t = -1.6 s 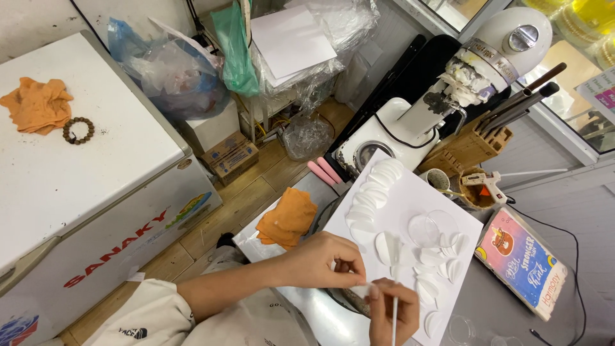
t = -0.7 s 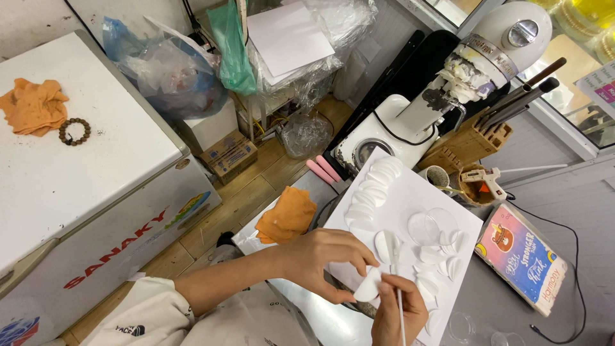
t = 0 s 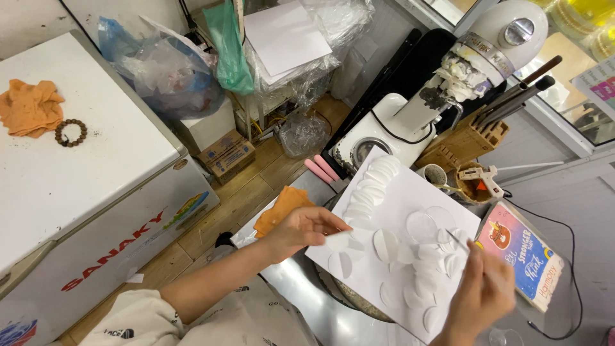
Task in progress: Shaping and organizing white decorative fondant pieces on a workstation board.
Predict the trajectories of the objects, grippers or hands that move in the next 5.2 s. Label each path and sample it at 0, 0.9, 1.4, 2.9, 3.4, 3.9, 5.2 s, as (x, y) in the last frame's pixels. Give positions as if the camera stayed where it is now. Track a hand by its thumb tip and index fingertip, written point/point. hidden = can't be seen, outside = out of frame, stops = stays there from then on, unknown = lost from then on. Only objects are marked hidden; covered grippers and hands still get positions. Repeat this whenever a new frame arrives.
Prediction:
thin white brush: (476, 259) (388, 297) (398, 293) (450, 308) (415, 299) (422, 310) (394, 298)
white layered fondant piece: (338, 241) (362, 278) (358, 269) (368, 268) (386, 286) (397, 290) (369, 274)
white folded fondant disc: (340, 264) hidden hidden hidden hidden (335, 271) (362, 270)
left hand: (326, 242)/(342, 226) (346, 264)/(366, 266) (346, 261)/(363, 253) (355, 275)/(391, 237) (361, 287)/(377, 257) (341, 273)/(347, 259) (357, 267)/(353, 266)
right hand: (476, 251)/(472, 247) (397, 306)/(394, 297) (400, 298)/(398, 292) (436, 289)/(422, 279) (399, 290)/(403, 289) (410, 297)/(411, 298) (376, 276)/(378, 276)

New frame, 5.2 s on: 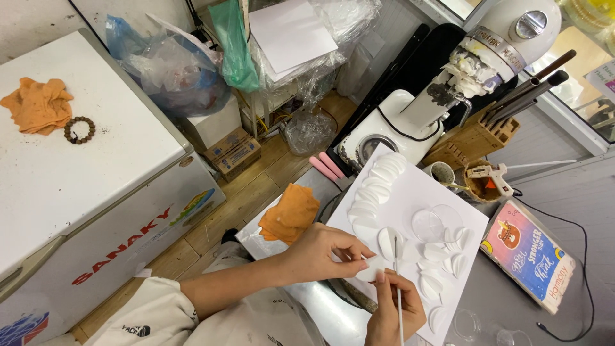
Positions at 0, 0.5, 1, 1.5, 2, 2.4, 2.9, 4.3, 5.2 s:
thin white brush: (399, 298) (393, 297) (398, 299) (399, 304) (459, 325) (456, 324) (403, 309) (393, 293) (409, 302)
white layered fondant piece: (373, 273) (365, 272) (376, 277) (378, 284) (435, 313) (447, 311) (376, 271) (367, 296) (372, 280)
white folded fondant disc: (365, 228) (365, 228) (365, 228) (365, 228) (365, 228) (370, 224) (369, 269) hidden hidden
left hand: (361, 266)/(357, 265) (367, 264)/(367, 250) (369, 278)/(368, 250) (366, 274)/(373, 270) (360, 252)/(357, 235) (366, 232)/(359, 224) (372, 259)/(378, 251) (364, 289)/(362, 284) (354, 294)/(363, 267)
right hand: (380, 275)/(382, 276) (374, 277)/(377, 277) (367, 284)/(383, 277) (383, 287)/(387, 289) (435, 313)/(443, 316) (444, 304)/(455, 302) (388, 283)/(389, 271) (375, 295)/(377, 297) (392, 281)/(390, 271)

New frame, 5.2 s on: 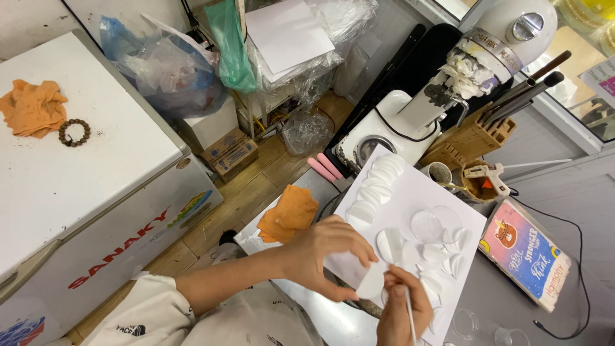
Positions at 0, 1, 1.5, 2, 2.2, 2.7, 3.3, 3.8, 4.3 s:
thin white brush: (407, 303) (473, 226) (402, 305) (406, 303) (410, 308) (403, 313) (377, 343) (376, 334) (381, 335)
white layered fondant piece: (371, 282) (339, 252) (369, 277) (366, 277) (363, 278) (352, 259) (374, 293) stops
white folded fondant disc: (390, 296) (390, 296) (390, 296) (390, 296) (389, 298) (386, 303) (383, 308) (379, 298) hidden
left hand: (354, 296)/(363, 269) (325, 245)/(345, 240) (353, 260)/(372, 262) (351, 262)/(370, 264) (351, 265)/(368, 265) (342, 254)/(357, 243) (356, 297)/(374, 274) (357, 302)/(373, 278) (361, 301)/(373, 285)
right hand: (391, 282)/(389, 272) (457, 223)/(457, 226) (422, 333)/(413, 306) (418, 315)/(412, 301) (419, 310)/(413, 300) (375, 316)/(389, 295) (393, 336)/(389, 328) (381, 313)/(377, 313) (382, 307)/(377, 309)

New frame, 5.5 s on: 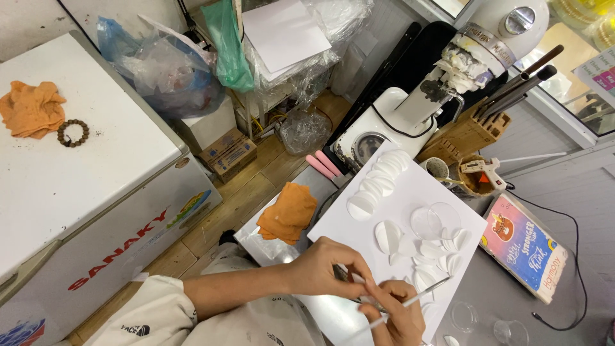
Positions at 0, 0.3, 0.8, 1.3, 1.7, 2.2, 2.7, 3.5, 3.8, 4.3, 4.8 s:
thin white brush: (399, 308) (394, 292) (474, 226) (404, 282) (403, 294) (409, 289) (400, 318) (421, 303) (417, 303) (414, 299) (404, 289)
white layered fondant piece: (370, 297) (365, 287) (353, 253) (363, 260) (362, 261) (361, 264) (361, 260) (387, 306) (383, 306) (385, 275) (375, 260)
white folded fondant disc: (360, 208) (360, 208) (360, 208) (360, 208) (360, 208) (360, 208) (360, 208) (366, 206) (367, 206) (373, 217) (365, 221)
left hand: (363, 293)/(368, 286) (355, 284)/(352, 278) (347, 255)/(365, 237) (352, 254)/(372, 243) (352, 256)/(372, 244) (352, 258)/(371, 246) (351, 254)/(370, 242) (362, 219)/(363, 211) (358, 219)/(365, 203) (366, 231)/(358, 225) (367, 254)/(359, 252)
right hand: (363, 308)/(371, 289) (369, 289)/(375, 268) (453, 211)/(454, 220) (428, 309)/(419, 295) (422, 300)/(412, 291) (428, 317)/(418, 294) (397, 317)/(393, 302) (394, 309)/(397, 304) (391, 309)/(395, 305) (393, 280)/(396, 282) (376, 268)/(384, 269)

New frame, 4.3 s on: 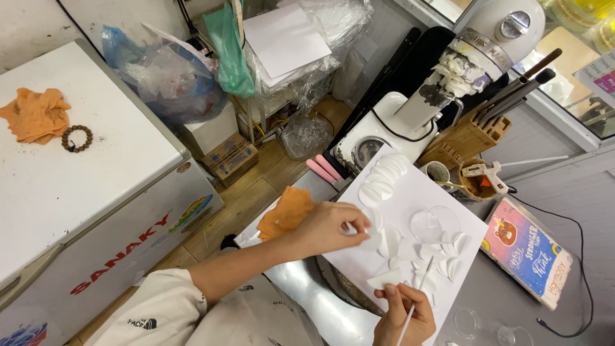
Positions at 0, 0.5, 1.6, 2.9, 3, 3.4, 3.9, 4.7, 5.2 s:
thin white brush: (414, 304) (404, 293) (401, 293) (379, 290) (369, 288) (350, 288) (355, 292) (415, 310) (449, 318)
white layered fondant piece: (385, 280) (374, 265) (375, 262) (358, 275) (345, 282) (324, 281) (315, 265) (381, 298) (416, 311)
left hand: (365, 235)/(357, 229) (366, 258)/(357, 256) (369, 266)/(357, 260) (344, 293)/(367, 264) (336, 289)/(355, 265) (316, 258)/(327, 256) (290, 291)/(319, 247) (358, 323)/(391, 287) (411, 341)/(429, 314)
right hand: (393, 284)/(396, 286) (376, 272)/(384, 273) (375, 270)/(381, 271) (369, 276)/(370, 281) (360, 279)/(362, 283) (338, 279)/(340, 284) (329, 272)/(338, 274) (383, 308)/(401, 314) (420, 319)/(434, 321)

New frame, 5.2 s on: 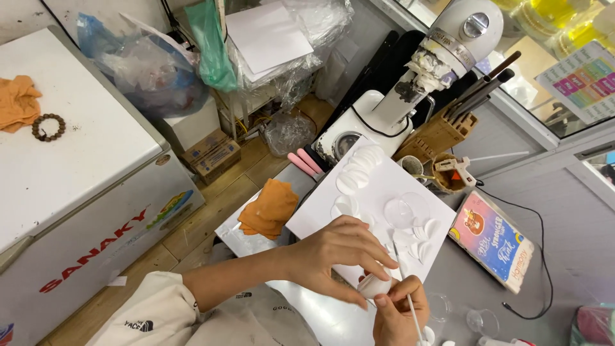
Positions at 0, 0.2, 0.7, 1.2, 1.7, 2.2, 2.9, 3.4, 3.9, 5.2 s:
thin white brush: (407, 293) (407, 293) (411, 291) (408, 294) (400, 293) (412, 293) (413, 295) (407, 330) (422, 321) (487, 320)
white layered fondant piece: (374, 285) (377, 288) (386, 284) (379, 285) (373, 279) (384, 291) (383, 292) (377, 305) (381, 306) (429, 285)
left hand: (362, 309)/(379, 282) (362, 304)/(379, 281) (375, 284)/(397, 275) (362, 275)/(395, 273) (374, 269)/(391, 262) (368, 311)/(391, 276) (374, 315)/(400, 278) (383, 312)/(402, 293) (376, 318)/(399, 289) (343, 217)/(349, 194)
right hand: (380, 295)/(394, 298) (383, 296)/(394, 297) (395, 291)/(400, 293) (377, 282)/(390, 299) (370, 287)/(387, 293) (394, 300)/(402, 298) (394, 304)/(402, 300) (375, 314)/(399, 313) (387, 312)/(408, 315) (468, 299)/(467, 313)

